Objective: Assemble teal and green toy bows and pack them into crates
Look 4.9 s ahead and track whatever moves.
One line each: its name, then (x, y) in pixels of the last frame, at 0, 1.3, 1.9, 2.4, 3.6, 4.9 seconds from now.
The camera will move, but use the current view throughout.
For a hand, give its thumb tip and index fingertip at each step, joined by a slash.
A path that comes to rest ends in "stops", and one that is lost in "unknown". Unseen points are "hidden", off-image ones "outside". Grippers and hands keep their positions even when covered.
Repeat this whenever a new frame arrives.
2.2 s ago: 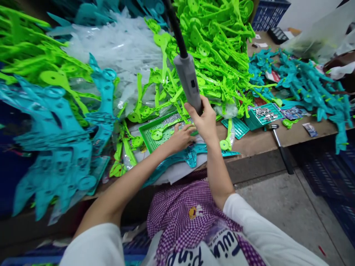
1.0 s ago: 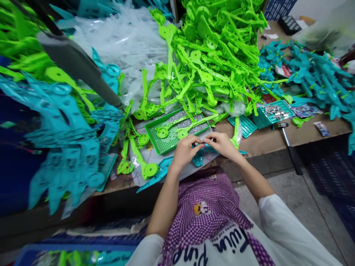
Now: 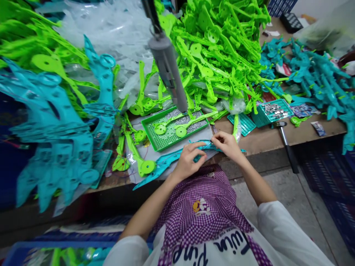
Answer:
left hand: (204, 155)/(205, 157) (192, 146)/(190, 154) (195, 151)/(194, 153) (197, 150)/(190, 154) (196, 150)/(197, 151) (199, 151)/(200, 150)
right hand: (211, 139)/(212, 143) (195, 156)/(195, 149) (205, 138)/(204, 140) (196, 164)/(195, 156) (209, 146)/(208, 145) (196, 143)/(200, 144)

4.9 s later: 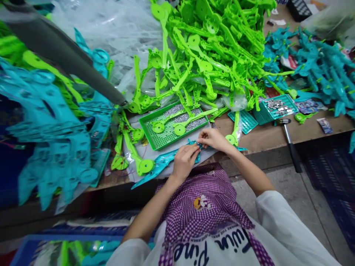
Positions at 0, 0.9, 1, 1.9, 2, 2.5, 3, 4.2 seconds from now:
left hand: (198, 150)/(200, 148) (198, 145)/(192, 144) (198, 145)/(192, 144) (199, 150)/(200, 148) (199, 151)/(200, 148) (198, 153)/(201, 151) (199, 153)/(202, 145) (199, 153)/(204, 146)
right hand: (195, 141)/(199, 142) (200, 142)/(196, 140) (201, 142)/(199, 140) (198, 144)/(198, 145) (199, 144)/(198, 145) (201, 143)/(200, 144) (198, 139)/(197, 142) (203, 142)/(204, 143)

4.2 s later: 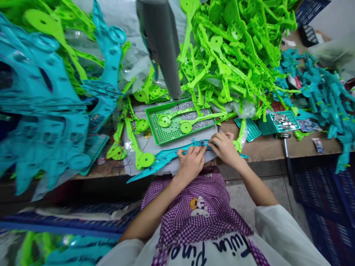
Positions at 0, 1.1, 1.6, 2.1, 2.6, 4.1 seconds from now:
left hand: (201, 155)/(207, 147) (206, 147)/(206, 147) (207, 146)/(207, 148) (206, 147)/(210, 148) (204, 148)/(208, 149) (201, 147)/(206, 149)
right hand: (207, 143)/(208, 145) (225, 150)/(220, 143) (217, 148)/(215, 148) (215, 148)/(217, 149) (217, 147)/(219, 150) (209, 157)/(205, 149)

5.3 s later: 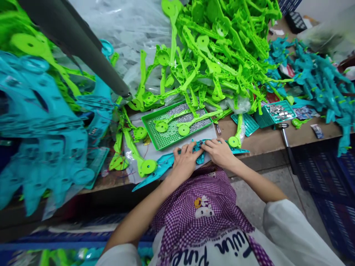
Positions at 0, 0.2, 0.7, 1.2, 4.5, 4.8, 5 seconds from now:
teal bow base shell with wiring: (194, 149) (195, 148) (200, 147) (203, 146) (168, 196) stops
teal bow cover shell: hidden hidden hidden hidden (232, 97) (216, 144) (205, 154)
left hand: (194, 155)/(204, 149) (193, 155)/(204, 149) (195, 151)/(204, 151) (199, 160)/(203, 149) (220, 151)/(219, 133) (198, 173)/(200, 156) (181, 182)/(188, 166)
right hand: (206, 151)/(200, 147) (207, 152)/(201, 146) (207, 151)/(199, 141) (219, 145)/(211, 135) (205, 175)/(205, 159) unknown

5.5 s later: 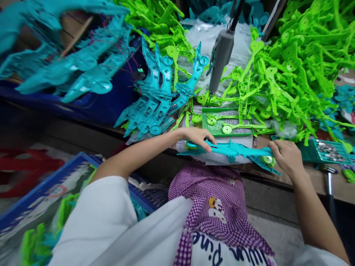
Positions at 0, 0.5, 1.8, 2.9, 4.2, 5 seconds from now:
teal bow base shell with wiring: (229, 154) (229, 154) hidden hidden (240, 149) (238, 145)
teal bow cover shell: (232, 150) (251, 149) (236, 150) (230, 149) stops
left hand: (209, 152)/(215, 148) (228, 171)/(230, 159) (190, 149)/(196, 139) (188, 152)/(190, 145) (217, 147)/(218, 142) (214, 150)/(216, 145)
right hand: (268, 142)/(268, 148) (270, 156)/(276, 145) (226, 143)/(228, 146) (227, 141)/(226, 139) (271, 170)/(267, 161) (234, 143)/(231, 133)

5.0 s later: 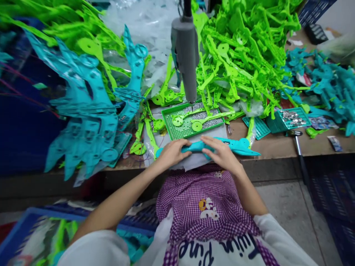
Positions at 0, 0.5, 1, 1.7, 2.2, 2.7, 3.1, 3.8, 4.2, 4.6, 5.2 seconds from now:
grey electric screwdriver: (186, 58) (189, 82) (193, 94) (229, 104) (217, 110) (226, 103) (191, 97) (229, 86) (248, 109) (208, 111) (187, 112)
left hand: (190, 152)/(192, 146) (191, 152)/(193, 146) (191, 153)/(193, 147) (191, 153)/(192, 147) (191, 152)/(192, 147) (192, 153)/(194, 144) (193, 152)/(194, 144) (193, 152)/(194, 145) (193, 153)/(195, 144) (165, 161)/(162, 150) (160, 153)/(154, 152)
right hand: (204, 143)/(199, 132) (170, 93)/(176, 95) (176, 95)/(177, 103) (208, 110)/(203, 111) (200, 116)/(198, 121) (198, 108)/(195, 114) (175, 101)/(178, 108) (205, 98)/(198, 103) (227, 117)/(219, 116) (187, 127)/(183, 125) (163, 129)/(159, 123)

